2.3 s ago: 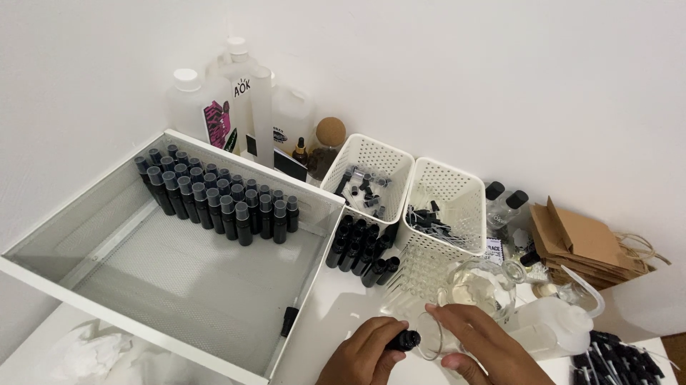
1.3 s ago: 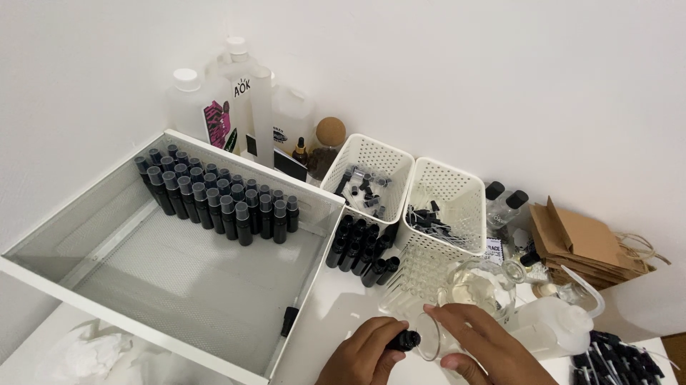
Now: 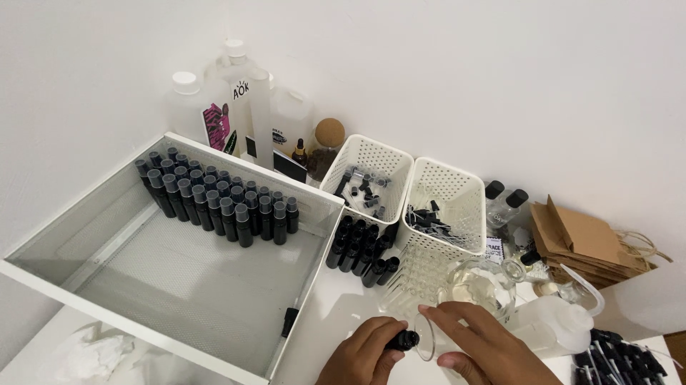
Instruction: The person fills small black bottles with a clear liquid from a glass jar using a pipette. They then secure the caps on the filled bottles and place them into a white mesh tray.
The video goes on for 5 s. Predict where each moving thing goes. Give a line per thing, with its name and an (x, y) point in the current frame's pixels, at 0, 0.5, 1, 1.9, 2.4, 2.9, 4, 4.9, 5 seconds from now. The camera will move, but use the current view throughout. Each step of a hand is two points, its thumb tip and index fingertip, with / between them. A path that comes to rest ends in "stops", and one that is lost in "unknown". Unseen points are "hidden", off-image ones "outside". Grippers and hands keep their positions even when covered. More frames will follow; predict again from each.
small black bottle: (400, 341) (399, 341) (399, 342) (400, 340) (384, 337) (369, 333) (392, 337) stops
small clear glass beaker: (437, 338) (437, 338) (437, 340) (446, 345) (436, 378) outside outside hidden hidden
black spray cap with dip tube: hidden hidden hidden hidden hidden hidden outside (435, 330) (432, 330)
left hand: (398, 350)/(404, 323) (398, 349)/(404, 323) (398, 352)/(405, 325) (397, 348)/(403, 322) (388, 345)/(388, 317) (375, 342)/(373, 318) (398, 348)/(395, 319) (393, 352)/(396, 323) (393, 352)/(395, 323)
right hand: (442, 360)/(425, 310) (441, 359)/(424, 310) (438, 359)/(422, 310) (444, 369)/(436, 311) outside outside outside/(684, 337) (433, 342)/(434, 322) (431, 342)/(430, 321)

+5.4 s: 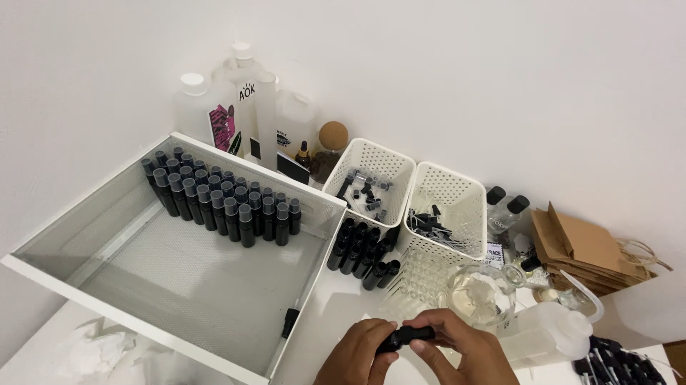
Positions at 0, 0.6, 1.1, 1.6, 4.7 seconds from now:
small black bottle: (390, 341) (393, 358) (389, 352) (375, 342) (363, 334)
black spray cap with dip tube: (418, 334) (412, 352) (414, 343) (402, 328) (370, 321)
left hand: (393, 353)/(394, 323) (408, 360)/(404, 339) (399, 351)/(397, 332) (389, 339)/(384, 321) (373, 328)/(378, 327)
right hand: (414, 344)/(411, 326) (399, 343)/(422, 360) (398, 334)/(426, 354) (387, 326)/(404, 332) (390, 329)/(381, 319)

